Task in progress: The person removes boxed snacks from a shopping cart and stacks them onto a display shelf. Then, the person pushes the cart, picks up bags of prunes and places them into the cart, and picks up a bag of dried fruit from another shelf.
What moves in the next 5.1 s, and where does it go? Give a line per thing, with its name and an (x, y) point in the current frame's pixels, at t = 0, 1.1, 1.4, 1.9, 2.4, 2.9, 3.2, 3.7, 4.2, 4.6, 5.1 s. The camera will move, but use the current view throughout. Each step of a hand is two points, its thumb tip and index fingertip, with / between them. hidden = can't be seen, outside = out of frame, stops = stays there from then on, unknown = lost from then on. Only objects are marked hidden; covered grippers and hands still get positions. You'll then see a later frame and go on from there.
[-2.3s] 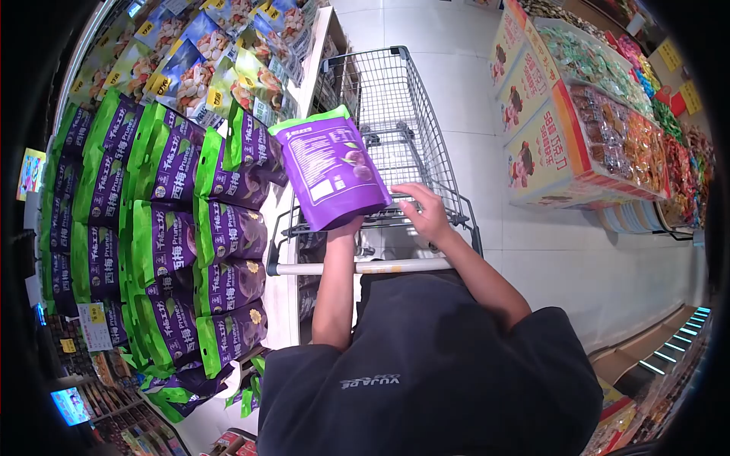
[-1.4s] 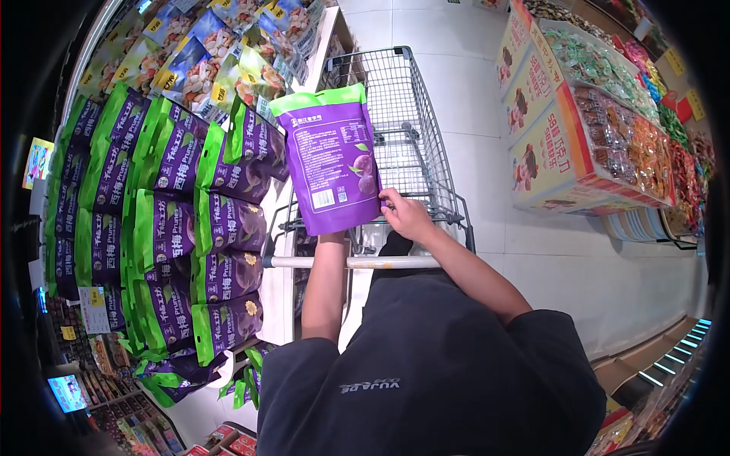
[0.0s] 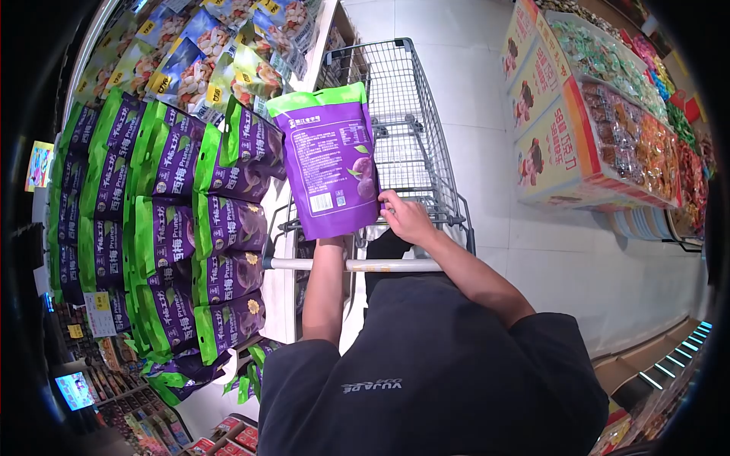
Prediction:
right hand: (383, 212)/(382, 198) (390, 216)/(389, 203) (392, 216)/(390, 201) (387, 216)/(386, 202) (386, 217)/(384, 203) (385, 217)/(383, 203) (385, 217)/(384, 202) (384, 217)/(384, 201) (376, 228)/(383, 197) (377, 227)/(382, 195) (381, 222)/(381, 195)

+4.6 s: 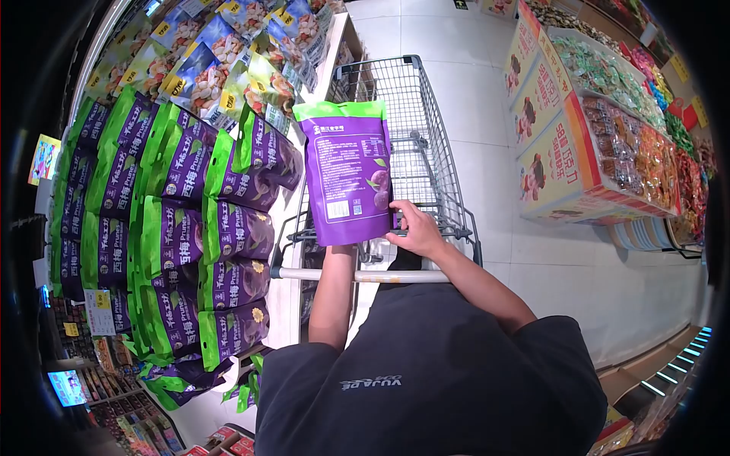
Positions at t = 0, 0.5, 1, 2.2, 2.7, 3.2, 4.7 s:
purple and green prune bag: (346, 172) (346, 173) (345, 172) (337, 171) (340, 172) (339, 171) (383, 147)
left hand: (339, 193)/(347, 184) (337, 193)/(346, 184) (335, 192)/(343, 181) (363, 196)/(354, 184) (357, 196)/(352, 185) (361, 196)/(354, 184) (366, 196)/(353, 170)
right hand: (387, 237)/(393, 206) (392, 232)/(392, 205) (397, 230)/(392, 204) (395, 220)/(394, 217) (397, 217)/(392, 216) (394, 223)/(395, 218) (433, 188)/(446, 166)

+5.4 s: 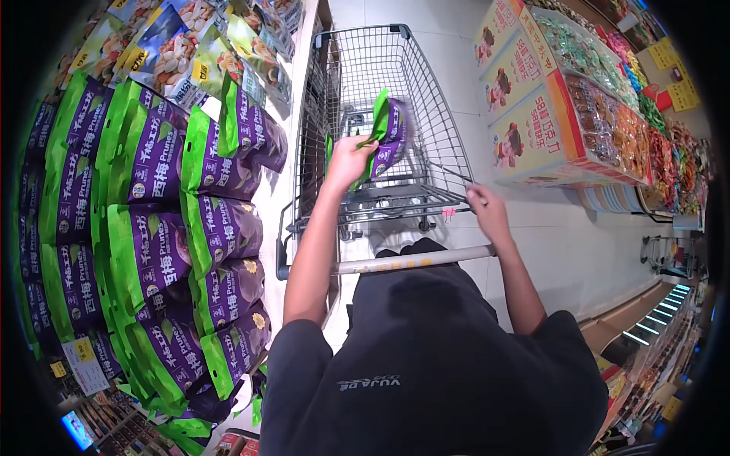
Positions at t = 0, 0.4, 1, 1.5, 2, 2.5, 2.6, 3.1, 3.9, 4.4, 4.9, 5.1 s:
purple and green prune bag: (382, 137) (387, 148) (377, 161) (377, 161) (377, 161) (377, 161) (377, 161) (377, 161) (377, 161) hidden hidden hidden
purple and green prune bag: (251, 125) (251, 125) (251, 125) (253, 119) (253, 118) (397, 171) (398, 172) (400, 172) (412, 154) (395, 153) (356, 126) (361, 135)
left hand: (374, 145)/(375, 143) (377, 142)/(373, 144) (370, 169)/(365, 172) (257, 111)/(238, 103) (238, 139)/(235, 136) (338, 145)/(335, 135) (309, 139)/(302, 137) outside (342, 168)/(337, 200) (353, 179)/(371, 170) (338, 158)/(343, 147) (343, 154)/(342, 151)
right hand: (472, 193)/(475, 187) (457, 212)/(461, 213) (457, 212)/(461, 215) (453, 210)/(461, 204) (456, 205)/(464, 187) (438, 203)/(432, 165) (436, 200)/(430, 173) (432, 198)/(426, 174) (438, 184)/(433, 164) (430, 176)/(422, 159) (398, 169)/(400, 133) (390, 175)/(400, 141)

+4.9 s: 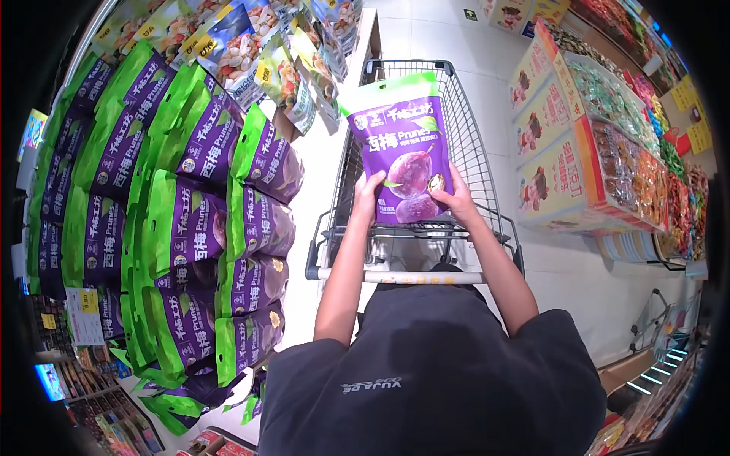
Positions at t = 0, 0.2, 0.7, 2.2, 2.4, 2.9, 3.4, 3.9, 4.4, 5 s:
purple and green prune bag: (399, 149) (402, 159) stops

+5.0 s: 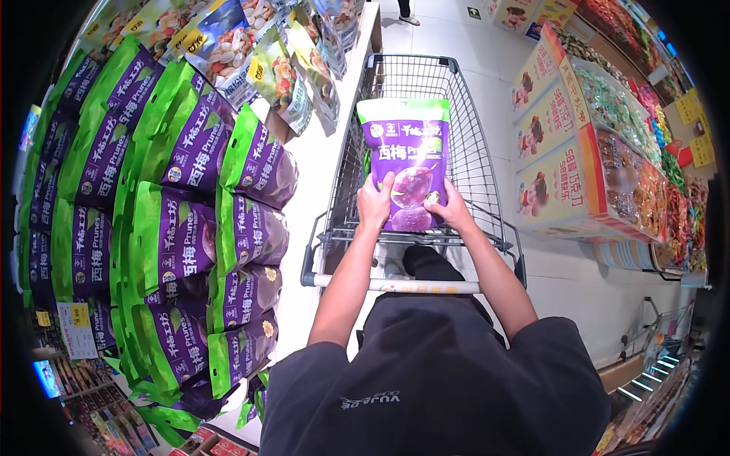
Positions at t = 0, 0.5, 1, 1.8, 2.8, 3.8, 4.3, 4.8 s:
purple and green prune bag: (406, 163) (411, 162) (397, 171) (437, 157) (432, 159) (430, 160) (430, 159) (441, 164)
left hand: (391, 173)/(382, 174) (393, 173)/(367, 169) (390, 172)/(422, 166) (413, 198)/(414, 192) (403, 188)/(402, 195) (401, 187)/(404, 194) (401, 187)/(404, 194) (431, 207)/(416, 189)
right hand: (426, 204)/(433, 178) (427, 204)/(437, 181) (451, 186)/(441, 171) (453, 190)/(455, 166) (452, 188)/(451, 167) (454, 185)/(450, 168) (452, 185)/(450, 166) (448, 189)/(459, 161)

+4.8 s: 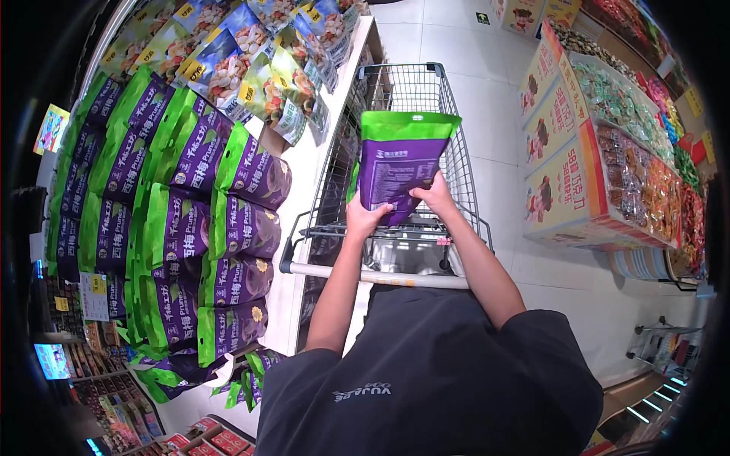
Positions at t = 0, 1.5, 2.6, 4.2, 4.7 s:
purple and green prune bag: (401, 165) (444, 195) (443, 81) stops
wire shopping cart: (396, 172) (396, 172) (418, 108) (407, 49) (416, 34)
yellow-green dried fruit and nut bag: (297, 83) (297, 83) (297, 83) (364, 52) (396, 27)
left hand: (392, 206)/(379, 189) (381, 202)/(385, 201) (408, 127)/(410, 129) (345, 69)/(340, 67) (376, 31)/(378, 34)
right hand: (409, 189)/(423, 162) (436, 196)/(435, 201) (429, 147)/(438, 157) (429, 66)/(431, 70) (422, 60)/(419, 60)

